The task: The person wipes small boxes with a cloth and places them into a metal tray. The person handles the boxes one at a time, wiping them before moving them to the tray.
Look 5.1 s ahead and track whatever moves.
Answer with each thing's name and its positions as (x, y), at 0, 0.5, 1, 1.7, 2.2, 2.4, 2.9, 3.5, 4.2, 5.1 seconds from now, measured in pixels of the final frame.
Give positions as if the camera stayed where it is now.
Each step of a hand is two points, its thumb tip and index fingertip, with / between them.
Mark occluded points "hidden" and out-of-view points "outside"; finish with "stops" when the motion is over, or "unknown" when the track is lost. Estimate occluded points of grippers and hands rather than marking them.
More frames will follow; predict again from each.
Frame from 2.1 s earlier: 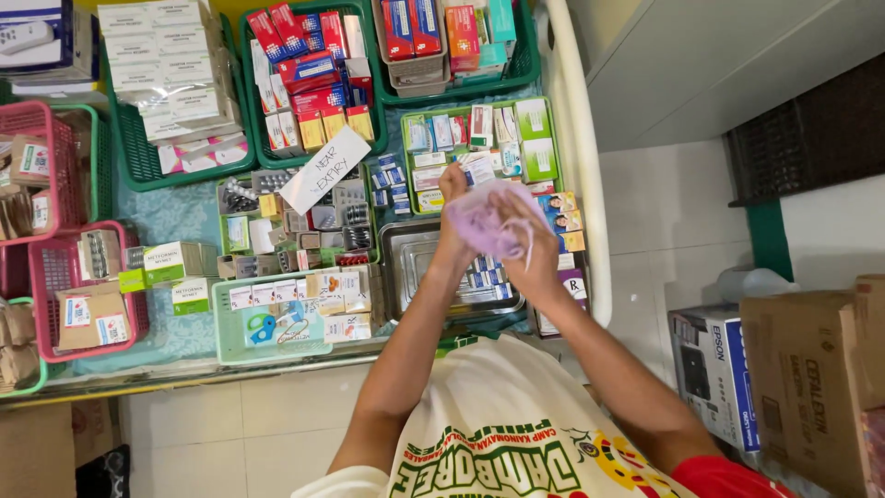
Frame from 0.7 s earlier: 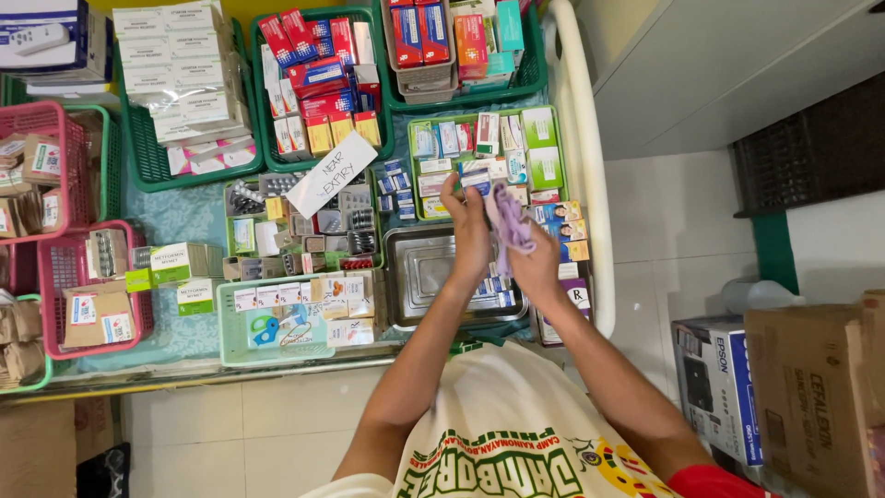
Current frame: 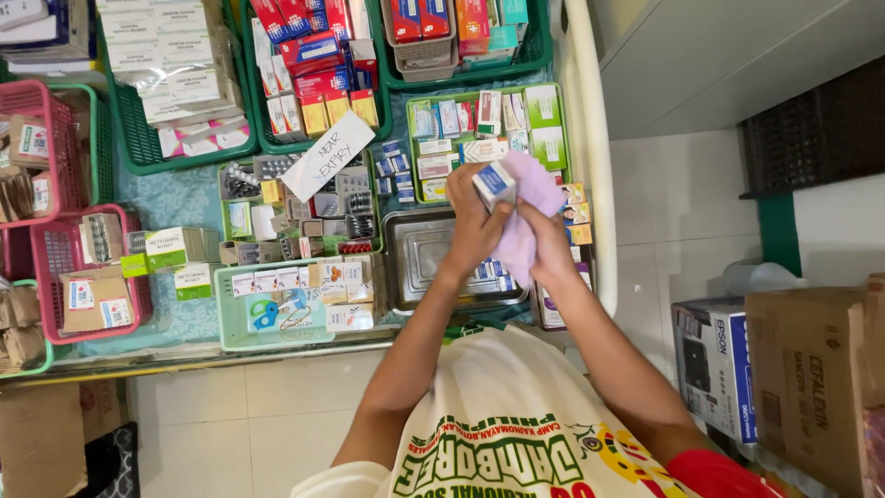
lilac cloth: (527, 210) (521, 218) (543, 180) (540, 231) (547, 248) (544, 241) (531, 237) (549, 240) (566, 260) (565, 206)
small blue, white and green medicine box: (494, 184) (502, 203) (508, 220) (453, 217) (393, 208) (391, 203) (393, 194) (383, 200) stops
left hand: (510, 208)/(490, 164) (506, 220)/(501, 185) (508, 235)/(510, 201) (466, 224)/(444, 216) (408, 213)/(388, 218) (407, 203)/(385, 212) (401, 201)/(388, 204) (478, 253)/(465, 232) (487, 284)/(474, 257) (494, 185)/(495, 165)
right hand: (517, 201)/(519, 192) (518, 226)/(519, 221) (539, 196)/(543, 184) (540, 217)/(545, 219) (547, 235)/(558, 234) (545, 228)/(556, 227) (533, 230)/(542, 228) (548, 229)/(559, 226) (570, 247)/(576, 250) (551, 215)/(572, 202)

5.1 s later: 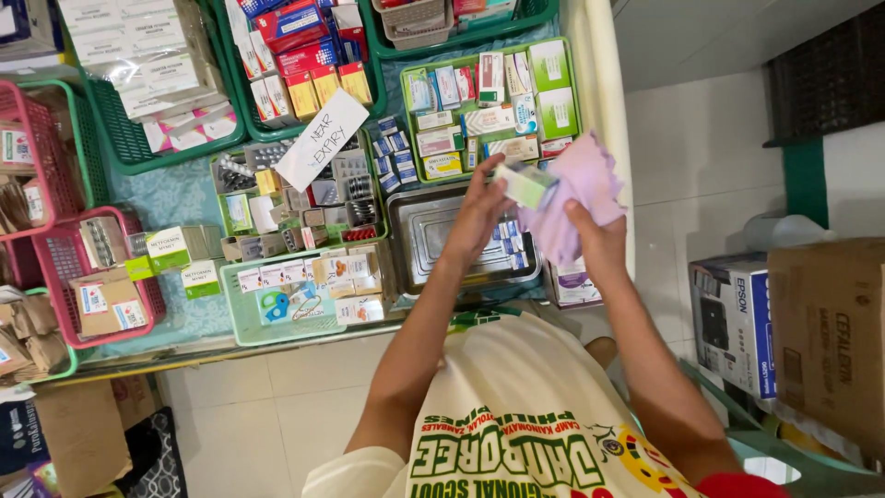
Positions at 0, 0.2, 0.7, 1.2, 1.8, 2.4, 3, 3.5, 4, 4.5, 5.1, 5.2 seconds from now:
lilac cloth: (577, 194) (542, 223) (519, 182) (533, 156) (500, 160) (489, 217) (503, 205) (517, 171) (519, 208) (546, 247) (521, 199) (523, 189)
small blue, white and green medicine box: (526, 185) (508, 181) (516, 215) (515, 199) (495, 182) (479, 169) (479, 183) (493, 193) (506, 195) (521, 198) (503, 221) (505, 219)
left hand: (503, 178)/(502, 154) (485, 170)/(497, 158) (480, 188)/(509, 175) (502, 178)/(512, 159) (507, 166)/(495, 146) (463, 177)/(467, 166) (456, 169)/(467, 156) (468, 177)/(493, 171) (495, 195)/(501, 177) (537, 218)/(509, 176) (518, 239)/(500, 208) (519, 238)/(494, 205)
right hand: (563, 205)/(584, 188) (535, 235)/(542, 222) (532, 189)/(528, 176) (527, 177)/(532, 166) (510, 168)/(510, 143) (488, 232)/(481, 212) (509, 222)/(499, 208) (518, 188)/(512, 183) (516, 212)/(511, 197) (551, 203)/(555, 196) (512, 212)/(521, 199) (518, 202)/(525, 195)

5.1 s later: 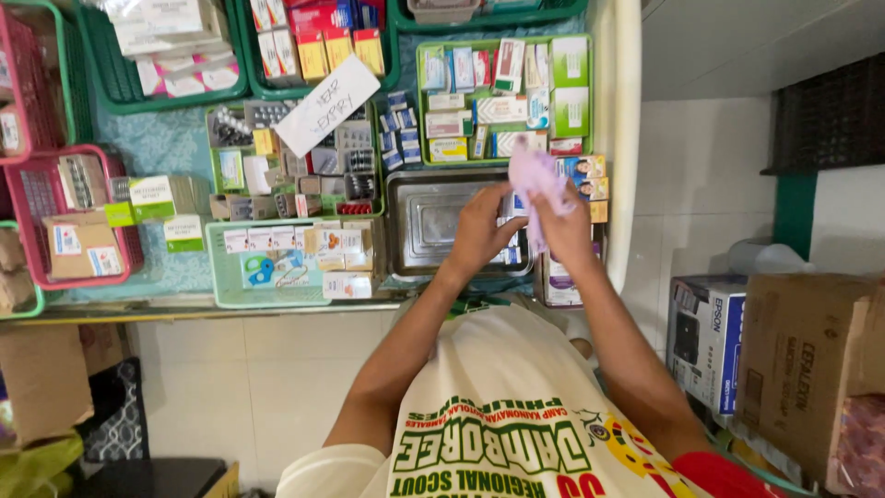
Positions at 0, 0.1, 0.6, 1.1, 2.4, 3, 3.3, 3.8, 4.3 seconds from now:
lilac cloth: (536, 183) (539, 174) (531, 238) (543, 236) (582, 144) (513, 159) (522, 112) (511, 149) (501, 179)
small blue, white and green medicine box: (516, 203) (518, 202) (420, 110) (407, 110) (399, 112) stops
small blue, white and green medicine box: hidden hidden hidden hidden (493, 102) (503, 119) (503, 154) hidden hidden
left hand: (529, 224)/(515, 190) (530, 222)/(509, 185) (431, 110)/(417, 90) (406, 101)/(401, 80) (484, 88)/(476, 71) (499, 126)/(504, 106) (486, 133)/(499, 128) (502, 143)/(520, 123) (485, 139)/(491, 131)
right hand: (526, 195)/(536, 183) (532, 186)/(539, 180) (534, 223)/(541, 224) (554, 231)/(550, 230) (567, 159)/(583, 142) (490, 183)/(489, 165) (520, 129)/(520, 133) (510, 146)/(513, 145) (479, 195)/(484, 177)

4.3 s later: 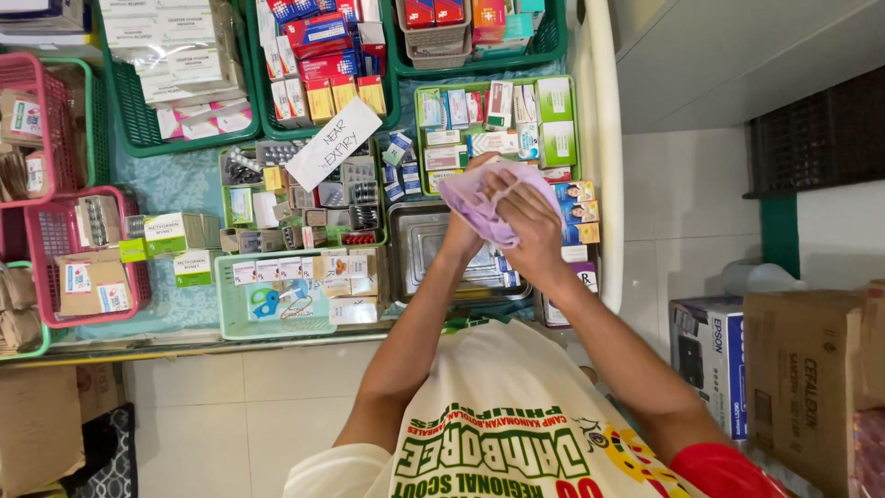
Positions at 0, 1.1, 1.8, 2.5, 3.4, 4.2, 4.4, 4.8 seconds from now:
lilac cloth: (495, 198) (533, 167) (535, 167) (512, 199) (540, 239) (561, 234) (561, 241) (564, 243)
small blue, white and green medicine box: hidden (496, 182) (497, 183) hidden hidden (398, 164) stops
left hand: (479, 164)/(485, 157) (505, 174)/(491, 150) (512, 193)/(496, 163) (513, 218)/(516, 195) (403, 164)/(402, 151) (500, 258)/(499, 226) (498, 270)/(500, 246) (503, 254)/(500, 237)
right hand: (475, 213)/(480, 196) (525, 177)/(526, 171) (523, 179)/(530, 164) (513, 206)/(514, 199) (538, 245)/(545, 241) (560, 236)/(570, 231) (562, 242)/(570, 236) (562, 244)/(571, 241)

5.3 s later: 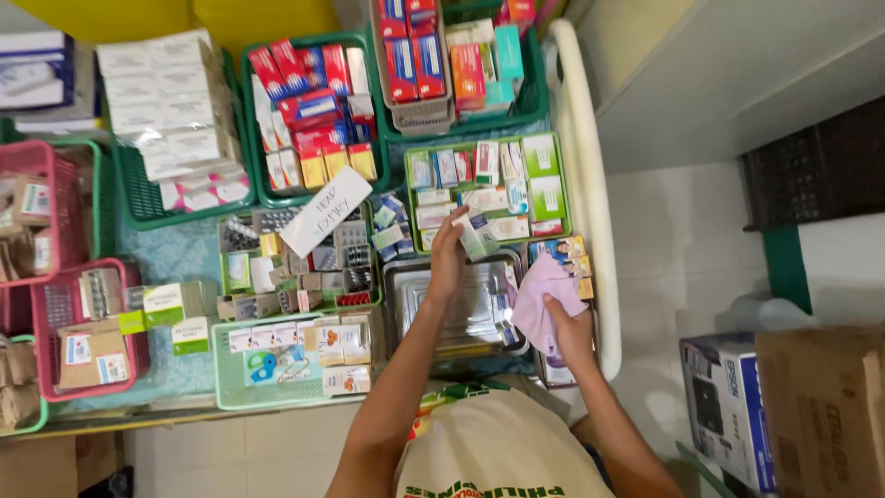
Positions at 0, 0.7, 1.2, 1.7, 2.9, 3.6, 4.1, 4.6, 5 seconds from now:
lilac cloth: (545, 299) (490, 226) (493, 249) (476, 266) (510, 281) (518, 277) (527, 282) (522, 299) (532, 306)
small blue, white and green medicine box: (476, 237) hidden hidden hidden (477, 258) (483, 272) (480, 274) (459, 271) (394, 219)
left hand: (461, 228)/(468, 207) (470, 224)/(487, 212) (495, 247)/(483, 229) (465, 243)/(481, 238) (474, 263)/(463, 240) (497, 286)/(483, 259) (482, 300)/(475, 269) (462, 286)/(452, 260) (397, 227)/(379, 210)
right hand: (543, 297)/(552, 290) (493, 238)/(498, 218) (501, 255)/(500, 235) (488, 273)/(483, 246) (502, 292)/(505, 285) (508, 277)/(514, 265) (518, 289)/(527, 283) (519, 287)/(529, 280) (534, 289)/(542, 293)

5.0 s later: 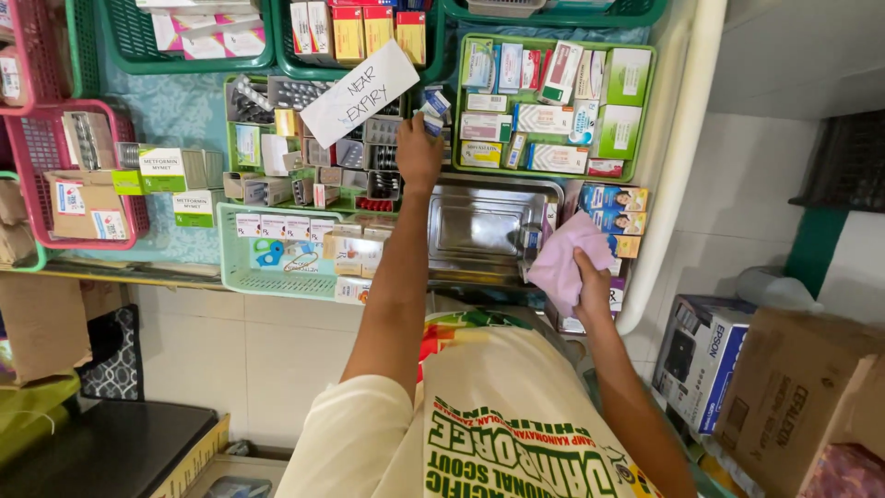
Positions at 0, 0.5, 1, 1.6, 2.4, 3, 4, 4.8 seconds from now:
lilac cloth: (567, 261) (631, 256) (618, 271) (608, 276) (542, 265) (544, 253) (571, 219) (563, 227)
small blue, white and green medicine box: (531, 239) (531, 239) (537, 227) (521, 227) (520, 284) (522, 240) (542, 273) (526, 260)
left hand: (435, 139)/(419, 114) (501, 199)/(502, 181) (533, 240)/(538, 218) (517, 223)/(509, 205) (499, 238)/(520, 222) (506, 202)/(515, 180) (552, 242)/(548, 227) (502, 217)/(531, 198)
right hand: (576, 246)/(580, 249) (643, 244)/(656, 242) (625, 265)/(635, 261) (618, 272)/(627, 264) (541, 273)/(543, 263) (538, 264)/(544, 248) (571, 234)/(565, 230) (554, 237)/(551, 238)

